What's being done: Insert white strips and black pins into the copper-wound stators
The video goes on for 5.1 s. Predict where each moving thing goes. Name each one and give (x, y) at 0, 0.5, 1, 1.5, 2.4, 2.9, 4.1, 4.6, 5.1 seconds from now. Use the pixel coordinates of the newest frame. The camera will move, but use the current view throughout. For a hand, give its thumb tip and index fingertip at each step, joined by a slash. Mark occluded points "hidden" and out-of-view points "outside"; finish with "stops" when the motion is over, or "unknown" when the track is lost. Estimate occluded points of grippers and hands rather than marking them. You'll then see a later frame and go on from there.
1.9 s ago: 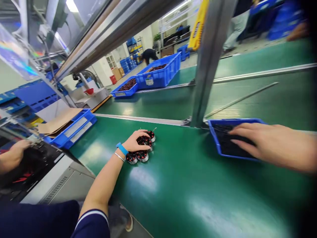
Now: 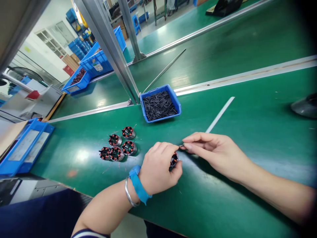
copper-wound stator: (173, 161) (171, 161) (174, 159) (176, 158) (175, 157) (202, 175) (203, 179) stops
copper-wound stator: (129, 147) (129, 147) (129, 147) (129, 147) (129, 147) (129, 147) (167, 153) (164, 153) (164, 148)
left hand: (180, 162)/(182, 151) (179, 163)/(184, 153) (181, 163)/(184, 153) (182, 164)/(183, 149) (182, 171)/(170, 133) (188, 177)/(174, 147) (175, 154)/(172, 139) (174, 155)/(174, 144) (175, 150)/(175, 140)
right hand: (184, 147)/(183, 143) (188, 149)/(181, 152) (185, 147)/(183, 151) (180, 154)/(170, 149) (163, 125)/(161, 123) (156, 109)/(157, 111) (172, 137)/(175, 134) (175, 141)/(171, 144) (172, 137)/(172, 138)

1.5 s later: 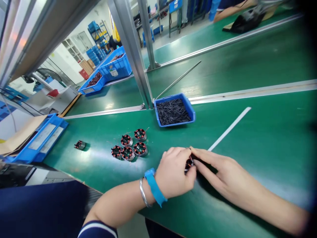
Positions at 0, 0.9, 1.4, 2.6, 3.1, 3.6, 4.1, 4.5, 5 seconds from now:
copper-wound stator: (189, 164) (187, 162) (217, 183) (217, 187) stops
copper-wound stator: (140, 149) (140, 149) (140, 149) (179, 158) (176, 157) (176, 152) (176, 152) (174, 153) (177, 153)
left hand: (196, 168)/(198, 155) (196, 176)/(185, 137) (203, 180)/(189, 151) (189, 159)/(186, 144) (188, 159)/(188, 148) (189, 154)/(190, 145) (189, 156)/(188, 145) (189, 167)/(174, 137) (188, 167)/(175, 132)
right hand: (194, 159)/(183, 153) (178, 129)/(176, 127) (171, 113)/(171, 116) (188, 140)/(190, 139) (190, 146)/(185, 148) (187, 142)/(185, 142) (193, 150)/(180, 148) (185, 148)/(182, 147) (179, 149)/(178, 154)

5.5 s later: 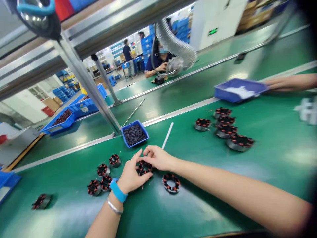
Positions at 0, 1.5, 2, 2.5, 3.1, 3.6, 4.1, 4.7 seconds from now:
copper-wound stator: (144, 168) (198, 143) (198, 143) (198, 143) (184, 154) (174, 160) (158, 156) (179, 164)
bunch of white strips: hidden outside (289, 114) (238, 121) (216, 175) (200, 174) (187, 147) (190, 156)
left hand: (153, 175)/(144, 150) (203, 148)/(183, 130) (206, 154)/(181, 135) (222, 170)/(200, 137) (206, 175)/(190, 153) (176, 175)/(180, 155) (151, 144)/(162, 150) (176, 166)/(176, 156)
right hand: (147, 157)/(147, 157) (305, 69)/(300, 73) (284, 103)/(283, 98) (249, 122)/(254, 122) (235, 171)/(235, 176) (209, 178)/(195, 169) (181, 149)/(179, 152) (180, 159)/(177, 161)

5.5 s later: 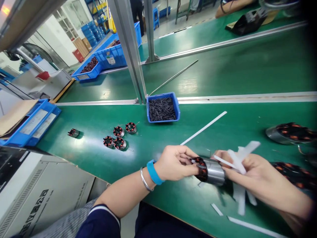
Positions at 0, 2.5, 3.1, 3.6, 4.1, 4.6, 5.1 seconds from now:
copper-wound stator: (209, 171) (182, 157) (192, 154) (204, 165) (206, 171) (188, 156) (194, 160)
bunch of white strips: (238, 165) (236, 169) (247, 169) (232, 169) (231, 170) (249, 174) (246, 182)
left hand: (203, 173)/(197, 162) (197, 160)/(191, 142) (199, 153)/(201, 149) (208, 166)/(207, 158) (199, 170)/(194, 163) (200, 160)/(193, 146) (197, 163)/(204, 155)
right hand: (211, 166)/(213, 171) (242, 157)/(241, 170) (237, 160)/(225, 165) (213, 164)/(215, 165) (210, 162)/(215, 174) (248, 154)/(225, 146) (227, 164)/(224, 171)

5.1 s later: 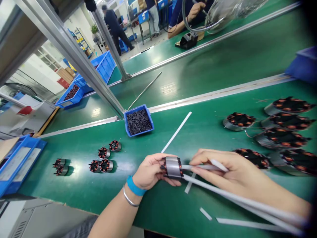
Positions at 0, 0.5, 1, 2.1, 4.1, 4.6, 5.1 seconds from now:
copper-wound stator: (172, 167) (178, 171) (180, 176) (171, 167) (165, 171) (182, 168) (184, 174)
bunch of white strips: (218, 178) (218, 194) (202, 182) (222, 177) (221, 174) (221, 161) (206, 168)
left hand: (172, 171)/(179, 160) (179, 173)/(177, 171) (173, 178)/(179, 168) (178, 172)/(178, 159) (176, 175)/(175, 167) (181, 176)/(182, 157) (177, 175)/(182, 162)
right hand: (190, 167)/(193, 174) (187, 170)/(190, 173) (179, 172)/(189, 181) (192, 173)/(191, 175) (199, 168)/(200, 167) (187, 170)/(188, 169) (185, 174)/(189, 175)

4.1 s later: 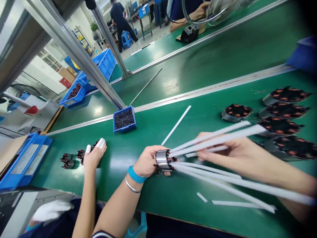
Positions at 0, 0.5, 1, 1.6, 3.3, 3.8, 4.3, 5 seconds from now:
copper-wound stator: (243, 147) (243, 147) (243, 147) (243, 147) (243, 147) (243, 147) (243, 147) (189, 149)
copper-wound stator: (164, 160) (179, 156) (182, 163) (183, 165) hidden hidden hidden hidden
bunch of white strips: (213, 159) (214, 148) (201, 156) (200, 156) hidden hidden hidden hidden
single white strip: (240, 204) (240, 204) (240, 204) (240, 204) (240, 204) (240, 204) (240, 204) (227, 158)
left hand: (173, 163)/(173, 156) (178, 163)/(180, 148) (175, 164)/(180, 152) (176, 165)/(179, 158) (190, 165)/(186, 153) (194, 171)/(194, 157) (200, 154)/(201, 134) (187, 141)/(190, 140)
right hand: (193, 153)/(195, 154) (183, 157)/(184, 158) (182, 162)/(186, 164) (178, 164)/(187, 167) unknown

